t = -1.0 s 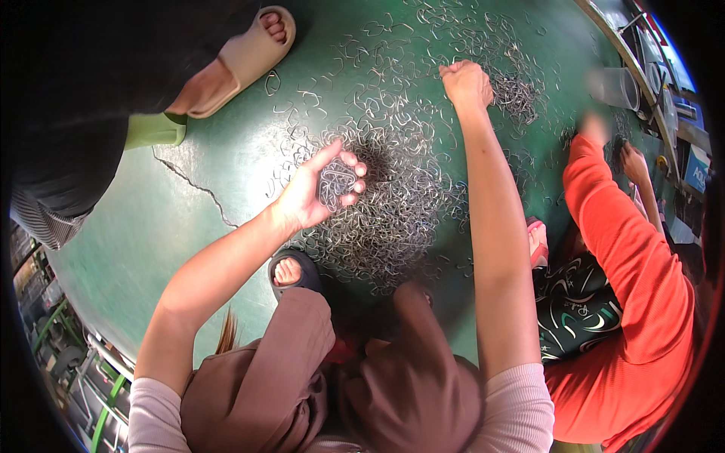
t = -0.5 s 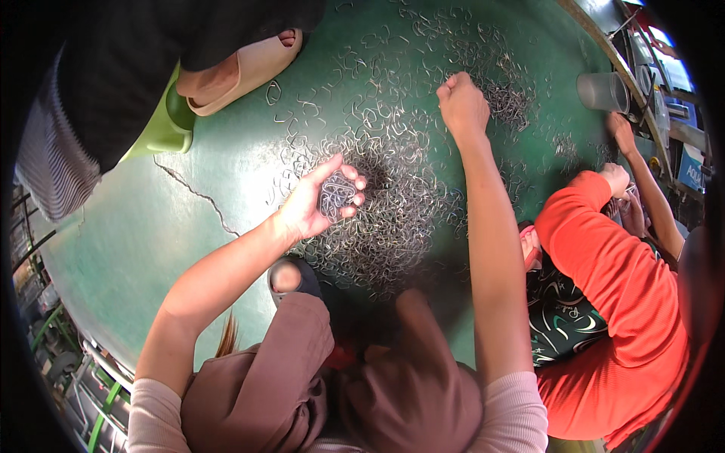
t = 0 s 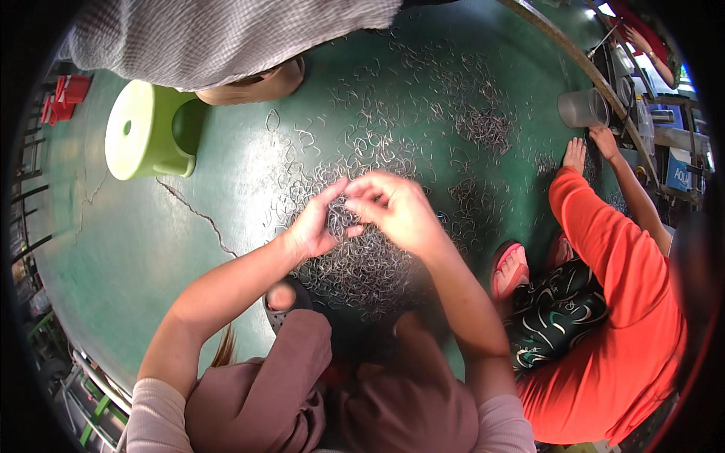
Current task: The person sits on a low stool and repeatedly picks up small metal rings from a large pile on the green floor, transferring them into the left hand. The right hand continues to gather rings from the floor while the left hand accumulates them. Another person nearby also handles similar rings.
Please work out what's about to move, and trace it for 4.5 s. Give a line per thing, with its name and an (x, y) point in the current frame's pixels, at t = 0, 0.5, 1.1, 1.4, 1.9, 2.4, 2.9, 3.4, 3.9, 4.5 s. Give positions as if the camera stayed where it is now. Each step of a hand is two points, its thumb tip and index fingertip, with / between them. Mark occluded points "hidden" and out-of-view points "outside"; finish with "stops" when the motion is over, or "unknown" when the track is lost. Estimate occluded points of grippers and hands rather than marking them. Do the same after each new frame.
handful of small metal rings: (340, 217) (279, 240) (234, 289) (234, 282) (232, 276) (230, 300) (239, 302) (246, 299) (261, 280) (296, 237)
left hand: (342, 177)/(358, 191) (274, 202)/(284, 222) (216, 255)/(230, 272) (217, 248)/(231, 267) (213, 240)/(228, 261) (213, 266)/(226, 284) (224, 267)/(238, 287) (230, 264)/(245, 283) (247, 242)/(261, 263) (283, 204)/(297, 217)
right hand: (355, 197)/(355, 188) (443, 59)/(465, 43) (392, 20)/(405, 6) (377, 69)/(376, 46) (342, 50)/(345, 29) (296, 154)/(282, 130) (322, 192)/(309, 161) (385, 152)/(387, 141) (362, 145)/(374, 140) (323, 217)/(320, 212)

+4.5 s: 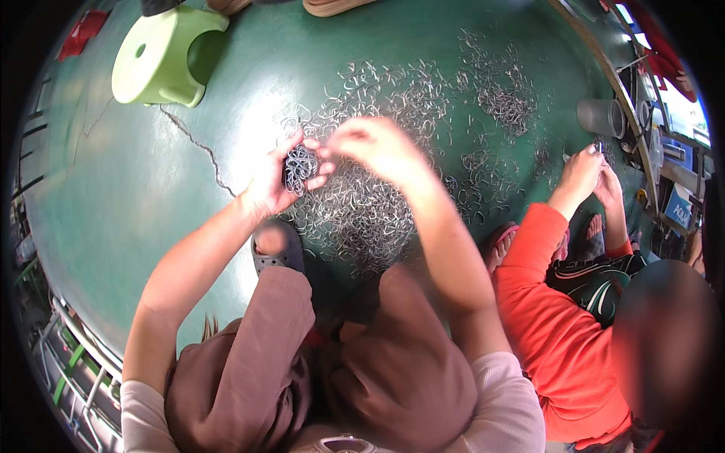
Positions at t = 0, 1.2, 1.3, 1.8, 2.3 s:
handful of small metal rings: (299, 168) (283, 170) (277, 172) (245, 192) (256, 190)
left hand: (293, 132)/(305, 146) (281, 134)/(288, 154) (275, 134)/(283, 156) (237, 155)/(245, 177) (247, 153)/(257, 175)
right hand: (332, 143)/(329, 141) (435, 55)/(449, 44) (463, 49)/(470, 43) (522, 56)/(525, 51) (510, 59)/(513, 61)

